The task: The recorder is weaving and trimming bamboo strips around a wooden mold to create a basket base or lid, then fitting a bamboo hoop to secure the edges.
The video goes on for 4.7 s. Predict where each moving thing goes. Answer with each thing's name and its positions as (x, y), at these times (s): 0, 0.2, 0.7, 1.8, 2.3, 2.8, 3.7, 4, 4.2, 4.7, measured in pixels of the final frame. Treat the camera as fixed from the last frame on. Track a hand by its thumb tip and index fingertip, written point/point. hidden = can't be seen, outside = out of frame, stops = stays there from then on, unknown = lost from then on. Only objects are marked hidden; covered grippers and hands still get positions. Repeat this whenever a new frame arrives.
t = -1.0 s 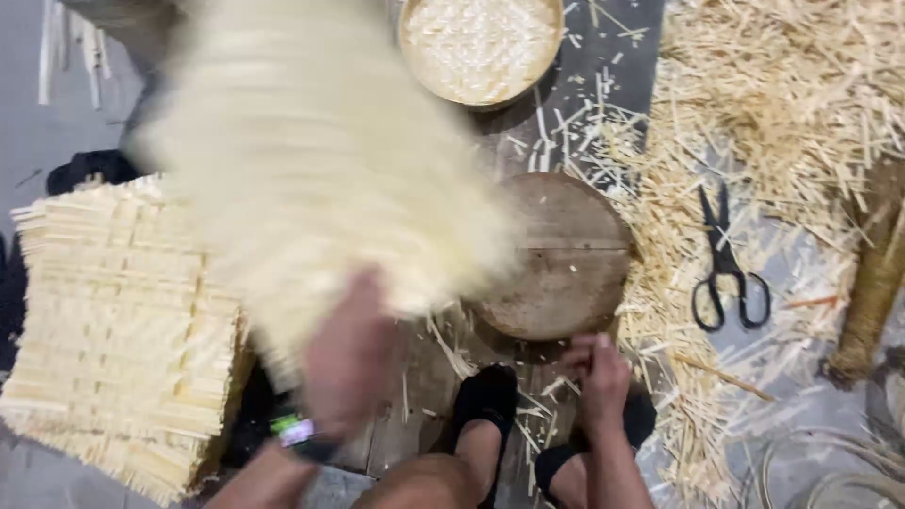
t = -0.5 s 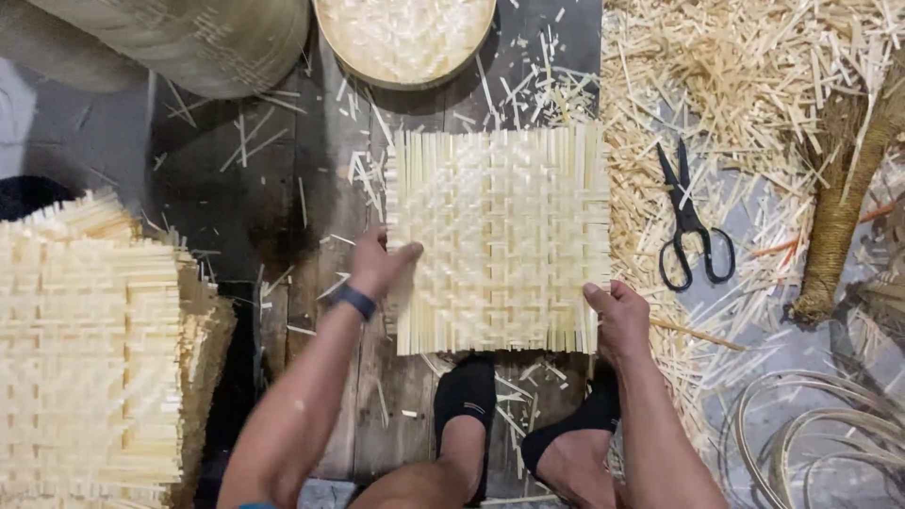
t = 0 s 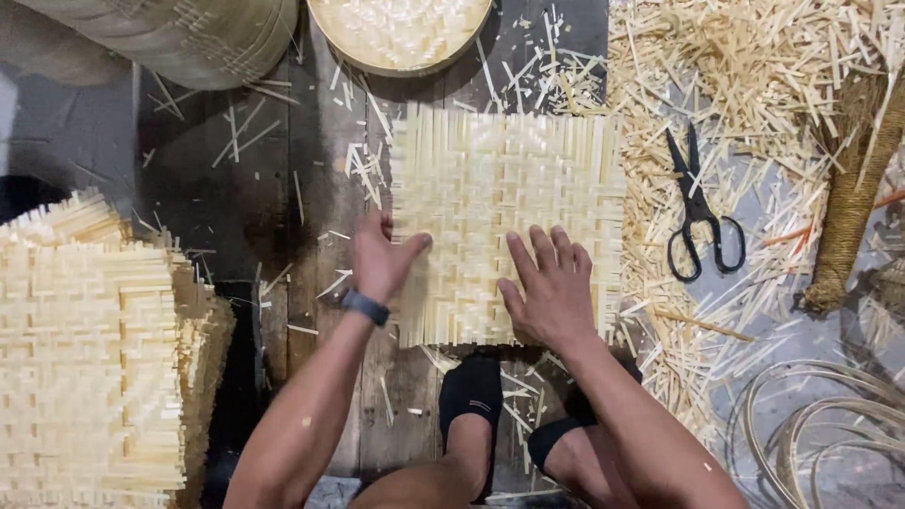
square woven bamboo mat: (506, 229) (569, 253) (510, 235) (546, 237) stops
thin bamboo hoop: hidden hidden hidden outside outside outside (634, 316) (635, 269) (616, 286) (607, 235)
left hand: (423, 237)/(398, 224) (542, 338)/(542, 337) (421, 237)/(409, 225) (431, 214)/(363, 157) (528, 222)/(480, 157) (530, 223)/(504, 170) (550, 191)/(538, 220) (514, 188)/(514, 219) (522, 188)/(521, 219) (461, 180)/(468, 214)
right hand: (502, 283)/(514, 235) (505, 293)/(514, 245) (507, 287)/(517, 241) outside outside outside (801, 270)/(764, 303) (821, 259)/(754, 279) (781, 244)/(753, 282) (793, 216)/(778, 260)

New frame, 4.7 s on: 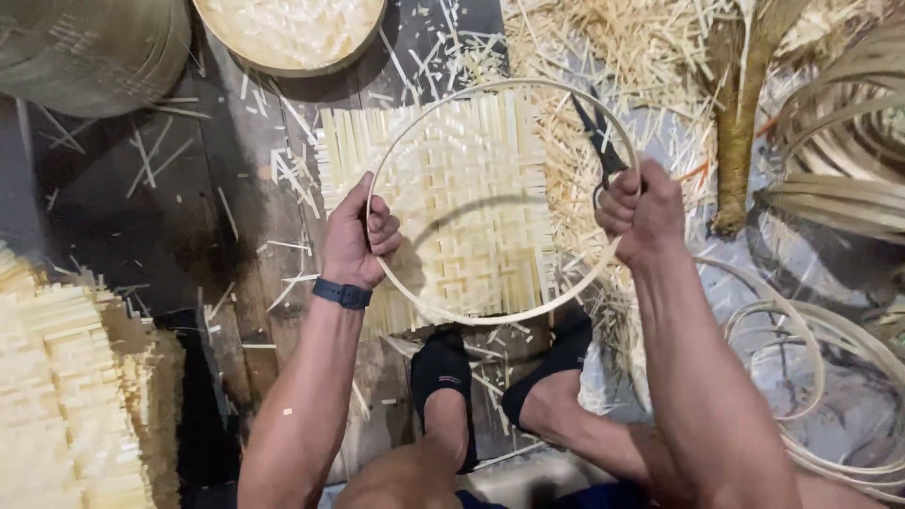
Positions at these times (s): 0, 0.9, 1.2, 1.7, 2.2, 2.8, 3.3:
thin bamboo hoop: (502, 201) (431, 213) (435, 212) (435, 216) (435, 215) (441, 218) (445, 218)
left hand: (362, 178)/(375, 208) (341, 238)/(336, 232) (340, 229)/(329, 229) (333, 229)/(329, 227) (338, 231)/(332, 230) (392, 149)/(373, 131) (423, 123)/(422, 132)
right hand: (643, 154)/(641, 193) (518, 196)/(522, 185) (519, 192)/(523, 182) (520, 193)/(525, 186) (524, 196)/(528, 186) (431, 293)/(439, 233) (438, 172)/(436, 138)

